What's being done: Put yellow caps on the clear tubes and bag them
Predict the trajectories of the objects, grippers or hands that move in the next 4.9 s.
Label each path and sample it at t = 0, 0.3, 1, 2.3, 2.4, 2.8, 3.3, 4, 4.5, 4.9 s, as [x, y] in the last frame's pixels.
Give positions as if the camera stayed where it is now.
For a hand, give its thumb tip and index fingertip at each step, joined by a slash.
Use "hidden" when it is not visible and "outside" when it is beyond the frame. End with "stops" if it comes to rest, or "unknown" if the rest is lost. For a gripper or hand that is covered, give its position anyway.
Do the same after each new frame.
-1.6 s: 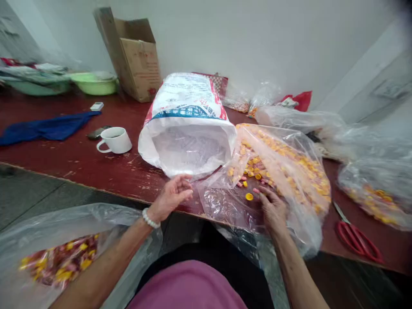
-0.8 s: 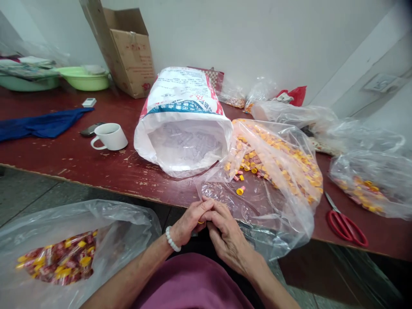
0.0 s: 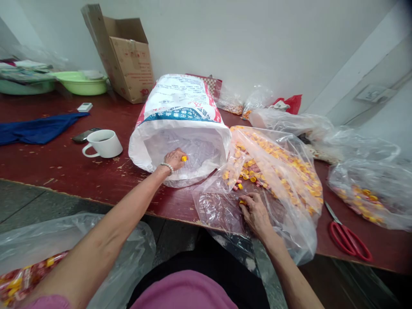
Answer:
bunch of clear tubes: [182, 160] [184, 162] [203, 212] [176, 159] [178, 158] [178, 162] [179, 184] [212, 227] [206, 227] [191, 232]
yellow cap with red insert: [184, 158] [186, 162] [202, 207] [177, 157] [180, 157] [177, 159] [168, 176] [203, 219] [196, 216] [180, 222]
yellow cap with red insert: [241, 202] [236, 203] [218, 208] hidden hidden [183, 160] [176, 174] [214, 222] [207, 220] [189, 223]
yellow cap with red insert: hidden hidden hidden hidden hidden hidden [241, 192] [226, 211] [221, 214] [203, 215]
left hand: [182, 162]/[188, 160] [180, 162]/[185, 162] [212, 219]/[210, 215] [175, 161]/[180, 159] [178, 161]/[182, 160] [183, 168]/[185, 160] [187, 180]/[185, 174] [227, 237]/[227, 228] [216, 235]/[221, 223] [199, 233]/[202, 223]
right hand: [242, 203]/[239, 199] [243, 202]/[238, 200] [218, 211]/[216, 202] [235, 186]/[233, 185] [234, 187]/[233, 186] [233, 188]/[231, 185] [238, 192]/[239, 188] [228, 207]/[227, 207] [204, 245]/[220, 203] [197, 243]/[207, 202]

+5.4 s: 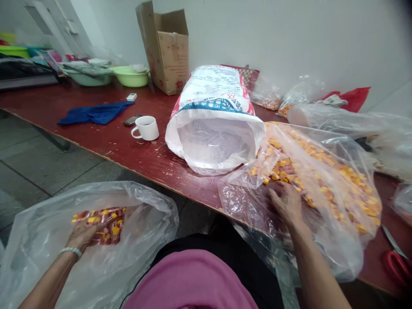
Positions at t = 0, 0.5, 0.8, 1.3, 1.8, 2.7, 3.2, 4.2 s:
bunch of clear tubes: hidden hidden hidden hidden hidden [204, 144] [212, 147] [228, 227]
yellow cap with red insert: hidden hidden hidden hidden hidden hidden [279, 199] [267, 206]
right hand: [271, 189]/[275, 182] [257, 180]/[259, 173] [265, 193]/[260, 185] [272, 201]/[266, 197] [270, 202]/[267, 196] [269, 203]/[266, 196] [277, 200]/[279, 195] [274, 204]/[268, 198]

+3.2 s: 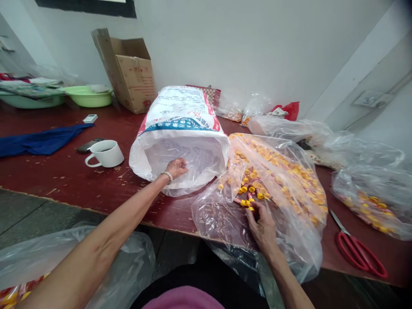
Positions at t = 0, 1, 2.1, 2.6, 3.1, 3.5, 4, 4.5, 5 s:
bunch of clear tubes: [183, 165] [202, 256] hidden [224, 268] [214, 241] [216, 256] [219, 246] [211, 240] [209, 238]
yellow cap with red insert: [251, 208] [237, 221] hidden hidden hidden hidden hidden hidden hidden
yellow cap with red insert: hidden hidden [251, 202] [247, 200] [246, 228] [239, 245] [235, 230] hidden hidden
yellow cap with red insert: hidden hidden hidden hidden [245, 202] [245, 202] [245, 202] [240, 201] [236, 208]
left hand: [188, 171]/[186, 168] [215, 277]/[212, 262] unknown
right hand: [249, 209]/[250, 204] [243, 218]/[238, 212] outside/[409, 177] [257, 209]/[248, 199] [247, 224]/[246, 216] [237, 250]/[238, 233] [228, 254]/[235, 226] [243, 204]/[244, 199] [243, 211]/[239, 204]

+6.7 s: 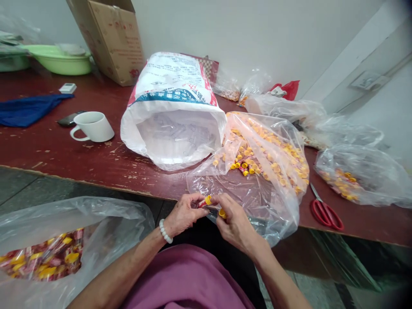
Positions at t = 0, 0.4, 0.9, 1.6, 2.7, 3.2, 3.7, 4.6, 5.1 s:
bunch of clear tubes: [198, 205] [202, 205] [199, 258] [197, 207] [176, 221] hidden hidden hidden hidden
yellow cap with red insert: [205, 202] [214, 200] hidden hidden hidden hidden hidden hidden hidden
yellow cap with red insert: hidden hidden [259, 173] [214, 204] [176, 220] hidden hidden hidden hidden
left hand: [212, 210]/[210, 207] [216, 213]/[213, 203] [205, 279]/[211, 261] [204, 216]/[205, 212] [175, 198]/[185, 202] [62, 233]/[59, 246] [105, 202]/[106, 203] [183, 138]/[187, 137] [207, 135]/[203, 135]
right hand: [225, 214]/[212, 202] [206, 207]/[206, 194] [249, 171]/[252, 169] [222, 207]/[216, 203] [157, 228]/[166, 201] [192, 198]/[192, 188] [247, 171]/[257, 164] [239, 176]/[235, 166] [233, 174]/[235, 169]

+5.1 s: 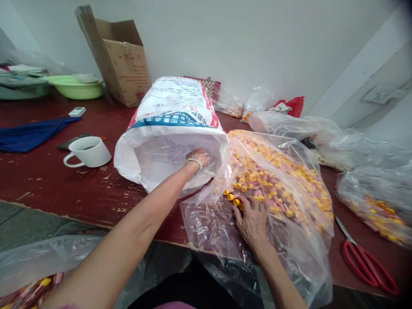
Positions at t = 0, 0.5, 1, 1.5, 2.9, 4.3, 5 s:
bunch of clear tubes: hidden hidden hidden [179, 161] [211, 225] [210, 233] [212, 242]
yellow cap with red insert: hidden [255, 225] [251, 226] [254, 219] [218, 225] [214, 226] [210, 232]
yellow cap with red insert: hidden hidden hidden [241, 215] [242, 209] [217, 238] [215, 232]
left hand: [208, 158]/[204, 157] [201, 164]/[198, 159] [190, 160]/[189, 157] [186, 168]/[183, 157] [211, 235]/[220, 217] [208, 243]/[222, 224] [217, 248]/[223, 240]
right hand: [238, 206]/[240, 199] [250, 227]/[248, 215] [246, 224]/[247, 218] [257, 223]/[252, 215] [238, 213]/[234, 201] [248, 218]/[248, 214] [222, 257]/[214, 240]

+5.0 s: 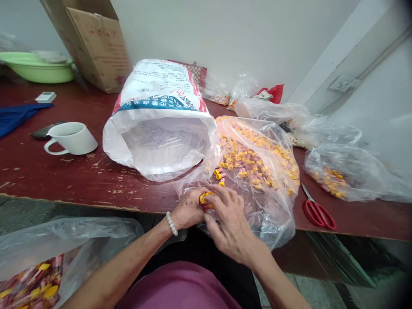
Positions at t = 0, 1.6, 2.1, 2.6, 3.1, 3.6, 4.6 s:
bunch of clear tubes: hidden hidden hidden hidden [172, 146] [169, 152] [181, 178]
left hand: [209, 209]/[214, 203] [23, 282]/[1, 299] [171, 151]/[173, 148] [182, 148]/[180, 144] [172, 154]/[172, 147] [169, 154]/[168, 151] [187, 188]/[189, 175]
right hand: [213, 211]/[206, 199] [224, 190]/[225, 182] [195, 158]/[184, 151] [188, 159]/[188, 155] [187, 153]/[181, 151] [172, 155]/[171, 151] [189, 174]/[191, 168]

